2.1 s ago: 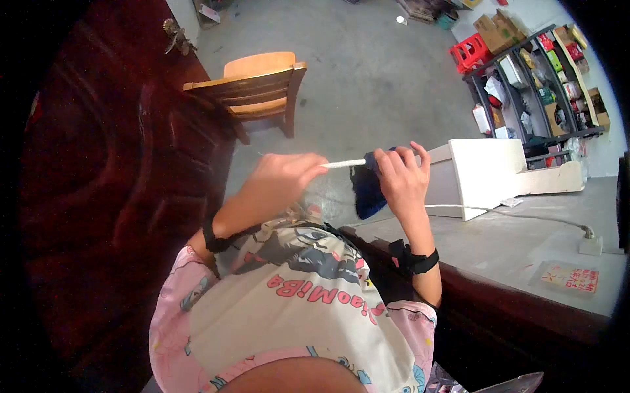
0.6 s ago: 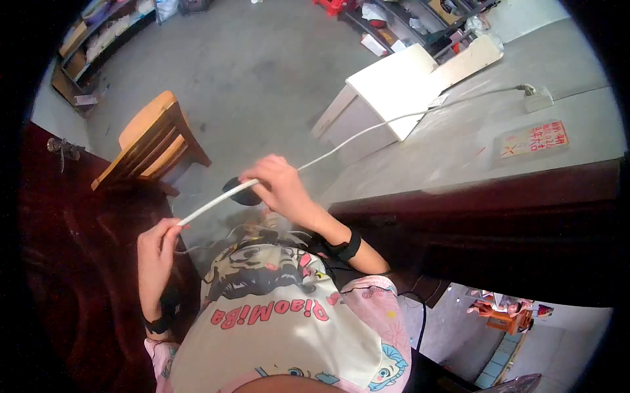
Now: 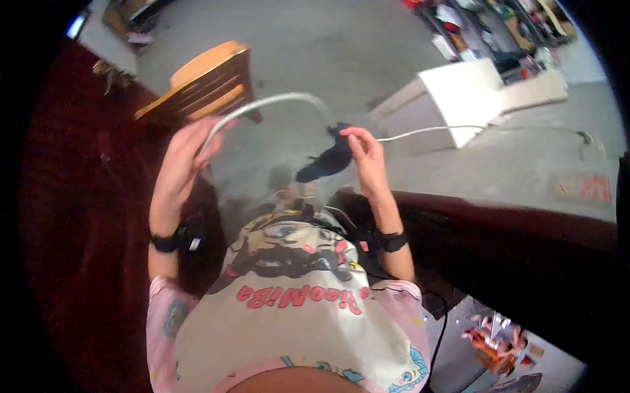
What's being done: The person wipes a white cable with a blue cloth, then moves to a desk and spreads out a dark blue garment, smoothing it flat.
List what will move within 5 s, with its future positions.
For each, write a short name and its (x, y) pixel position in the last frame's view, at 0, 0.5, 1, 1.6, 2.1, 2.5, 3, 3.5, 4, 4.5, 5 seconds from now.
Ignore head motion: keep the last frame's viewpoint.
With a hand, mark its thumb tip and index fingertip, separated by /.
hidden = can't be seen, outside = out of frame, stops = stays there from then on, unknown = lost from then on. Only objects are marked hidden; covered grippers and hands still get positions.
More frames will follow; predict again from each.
white power cable: (290, 96) (276, 66) (391, 42) (273, 45) (348, 34) (342, 51) (379, 31) (369, 59) (351, 77) (339, 61) (326, 93)
dark blue cloth: (330, 159) (232, 178) (300, 145) (293, 78) (315, 94) (325, 94) (320, 119) (319, 122) (298, 157) (239, 171) (285, 164)
left hand: (209, 116)/(233, 122) (234, 20)/(270, 23) (255, 126)/(291, 128) (279, 101)/(263, 86) (287, 118)/(288, 115) (325, 103)/(300, 68) (314, 73)/(323, 66) (322, 83)/(328, 75) (285, 136)/(281, 120) (228, 158)/(226, 144) (264, 145)/(257, 128)
right hand: (349, 133)/(340, 132) (249, 138)/(242, 147) (395, 52)/(355, 55) outside outside/(353, 11) outside/(344, 20) (331, 49)/(319, 46) (332, 64)/(313, 69) (403, 35)/(387, 36) (456, 37)/(438, 18) (401, 33)/(377, 24)

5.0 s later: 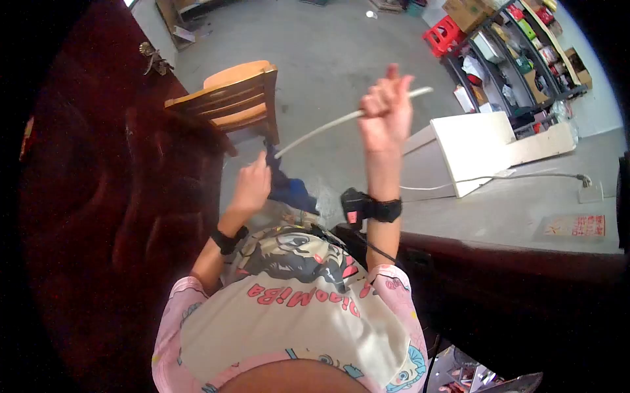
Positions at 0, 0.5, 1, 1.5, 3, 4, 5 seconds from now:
white power cable: (330, 125) (355, 113) (344, 156) (353, 142) (353, 157) (354, 189) (345, 192)
dark blue cloth: (282, 187) (265, 196) (271, 188) (269, 181) (325, 173) (291, 184) (320, 198)
left hand: (267, 165)/(264, 147) (254, 189)/(252, 182) (261, 190)/(256, 181) (261, 173)/(257, 154) (322, 172)/(319, 169) (292, 187)/(288, 177) (312, 190)/(320, 197)
right hand: (407, 74)/(382, 62) (492, 80)/(488, 63) (459, 100)/(459, 99) (478, 90)/(476, 92) (410, 101)/(396, 110) (399, 185)/(387, 185) (371, 193)/(363, 186)

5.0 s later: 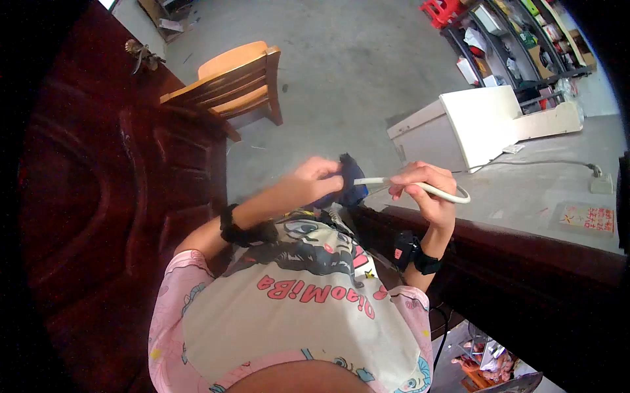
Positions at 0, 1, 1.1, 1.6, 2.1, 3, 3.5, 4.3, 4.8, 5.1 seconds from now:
white power cable: (374, 181) (373, 182) (372, 182) (369, 180) (364, 169) (394, 153) (401, 176) (390, 169) (396, 159) (383, 166)
dark blue cloth: (346, 187) (347, 191) (347, 190) (345, 187) (337, 179) (339, 163) (329, 167) (315, 174) (341, 175) (338, 184)
left hand: (338, 179)/(345, 185) (346, 179)/(350, 191) (346, 179)/(351, 190) (339, 180)/(345, 190) (337, 171)/(339, 183) (338, 166)/(347, 154) (326, 155)/(333, 153) (309, 148)/(311, 154) (342, 148)/(342, 158) (337, 168)/(335, 176)
right hand: (403, 183)/(394, 177) (395, 181)/(388, 177) (394, 181)/(387, 177) (389, 177)/(382, 173) (383, 163)/(374, 161) (371, 141)/(363, 131) (381, 153)/(379, 132) (378, 151)/(414, 113) (364, 140)/(396, 104) (405, 147)/(428, 119)

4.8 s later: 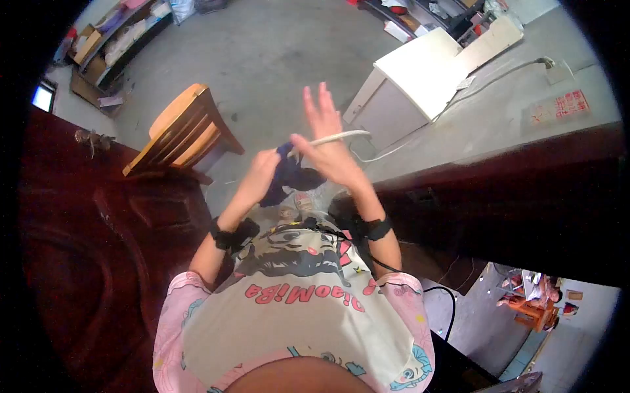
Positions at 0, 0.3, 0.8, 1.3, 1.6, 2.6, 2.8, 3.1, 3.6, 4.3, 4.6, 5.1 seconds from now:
white power cable: (333, 138) (324, 153) (297, 87) (281, 105) (297, 120) (308, 123) (297, 122) (295, 125) (305, 106) (295, 120) (310, 149) (326, 154)
dark blue cloth: (289, 175) (293, 185) (278, 156) (277, 163) (284, 180) (291, 169) (290, 160) (293, 143) (267, 173) (307, 143) (330, 135) (314, 77)
left hand: (278, 150)/(286, 159) (286, 170)/(289, 179) (269, 133)/(280, 129) (271, 147)/(277, 141) (283, 158)/(288, 155) (293, 151)/(296, 145) (293, 140)/(287, 127) (290, 118)/(274, 110) (274, 145)/(269, 144) (308, 119)/(301, 115) (330, 114)/(325, 113) (302, 67)/(307, 71)
right hand: (293, 134)/(308, 87) (336, 122)/(348, 86) (279, 183)/(276, 151) (414, 265)/(405, 259) (454, 356)/(426, 363) (320, 117)/(320, 97) (308, 115)/(310, 110) (310, 114)/(316, 110) (347, 101)/(354, 98) (348, 112)/(328, 84) (363, 118)/(354, 103) (349, 105)/(350, 96)

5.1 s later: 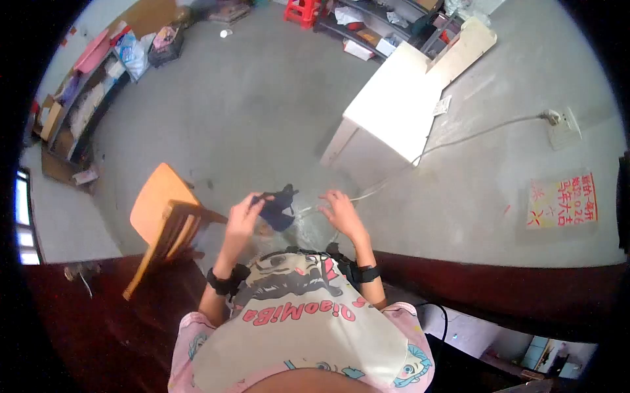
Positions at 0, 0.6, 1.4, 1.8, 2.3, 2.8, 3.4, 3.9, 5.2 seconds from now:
white power cable: (307, 209) (347, 192) stops
dark blue cloth: (278, 207) (250, 123) (314, 29) (346, 15) (395, 48) (387, 98) (409, 67) (411, 67) (398, 100)
left hand: (261, 199)/(267, 197) (246, 106)/(249, 110) (307, 22)/(308, 28) (346, 4)/(350, 6) (378, 20)/(384, 21) (366, 23)/(365, 26) (401, 54)/(410, 54) (399, 59)/(406, 59) (400, 64)/(398, 68)
right hand: (322, 206)/(322, 193) (271, 122)/(272, 119) (316, 33)/(321, 35) (355, 20)/(360, 20) (409, 53)/(416, 55) (384, 93)/(394, 103) (398, 60)/(414, 68) (401, 59)/(418, 68) (404, 95)/(401, 99)

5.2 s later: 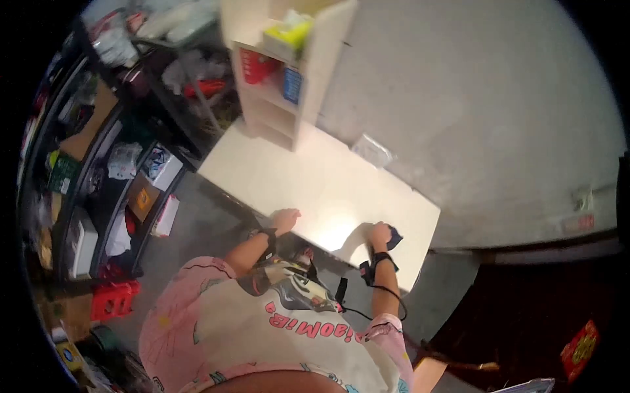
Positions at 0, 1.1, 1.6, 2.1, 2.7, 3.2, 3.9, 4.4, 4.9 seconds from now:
dark blue cloth: (391, 238) (358, 229) (361, 232) (302, 206) (327, 186) (338, 171) (318, 213) (328, 233) (383, 218)
left hand: (296, 212)/(299, 213) (341, 230)/(344, 226) (334, 242)/(341, 234) (273, 222)/(281, 204) (311, 194)/(325, 169) (321, 175)/(337, 152) (301, 225)/(310, 200) (319, 237)/(326, 220) (373, 223)/(387, 200)
right hand: (371, 223)/(374, 226) (383, 239)/(384, 241) (350, 240)/(372, 236) (288, 214)/(316, 199) (312, 194)/(341, 182) (325, 178)/(350, 166) (298, 225)/(326, 209) (317, 237)/(341, 232) (372, 222)/(398, 217)

